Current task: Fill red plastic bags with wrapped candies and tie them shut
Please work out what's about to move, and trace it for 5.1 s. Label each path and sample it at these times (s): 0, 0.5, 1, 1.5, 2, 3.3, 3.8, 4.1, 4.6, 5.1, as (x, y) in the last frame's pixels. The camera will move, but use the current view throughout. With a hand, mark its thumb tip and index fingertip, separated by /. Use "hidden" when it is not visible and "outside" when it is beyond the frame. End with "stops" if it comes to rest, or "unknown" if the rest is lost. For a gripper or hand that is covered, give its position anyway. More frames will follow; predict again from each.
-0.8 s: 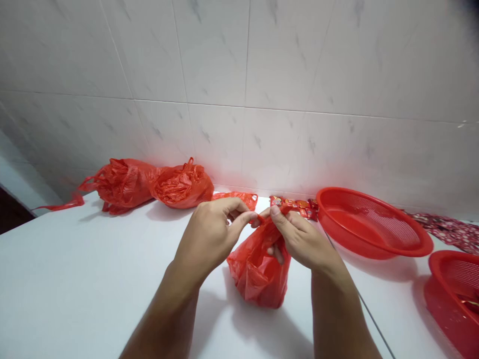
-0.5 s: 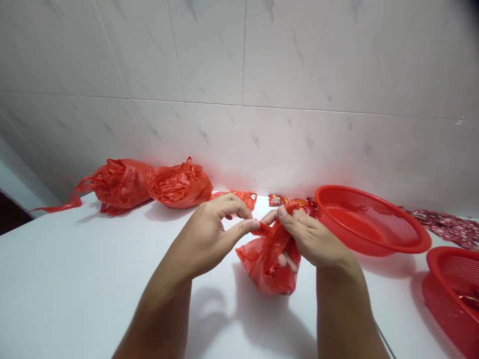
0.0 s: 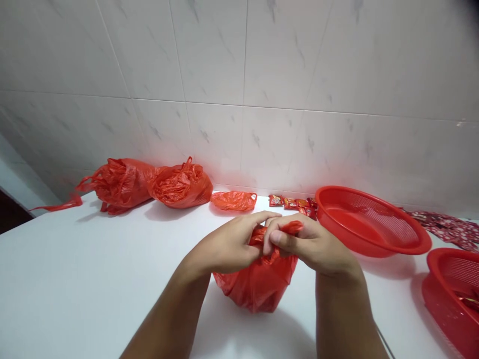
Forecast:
filled red plastic bag: (255, 277) (258, 269) (249, 252) (247, 263) (246, 230) hidden hidden hidden hidden hidden
empty folded red plastic bag: (234, 200) (234, 200) (234, 200) (234, 200) (234, 200) (234, 200) (234, 200) (234, 200) (234, 200) (262, 216)
left hand: (266, 253)/(286, 229) (262, 238)/(268, 240) (255, 202)/(269, 202) (254, 218)/(261, 219) (213, 209)/(215, 215) unknown
right hand: (270, 232)/(265, 259) (265, 244)/(259, 249) (270, 213)/(257, 218) (261, 224)/(253, 220) (291, 219)/(309, 236) (238, 229)/(243, 210) (242, 236)/(249, 219) (242, 234)/(250, 215) (240, 234)/(243, 223) (250, 223)/(258, 210)

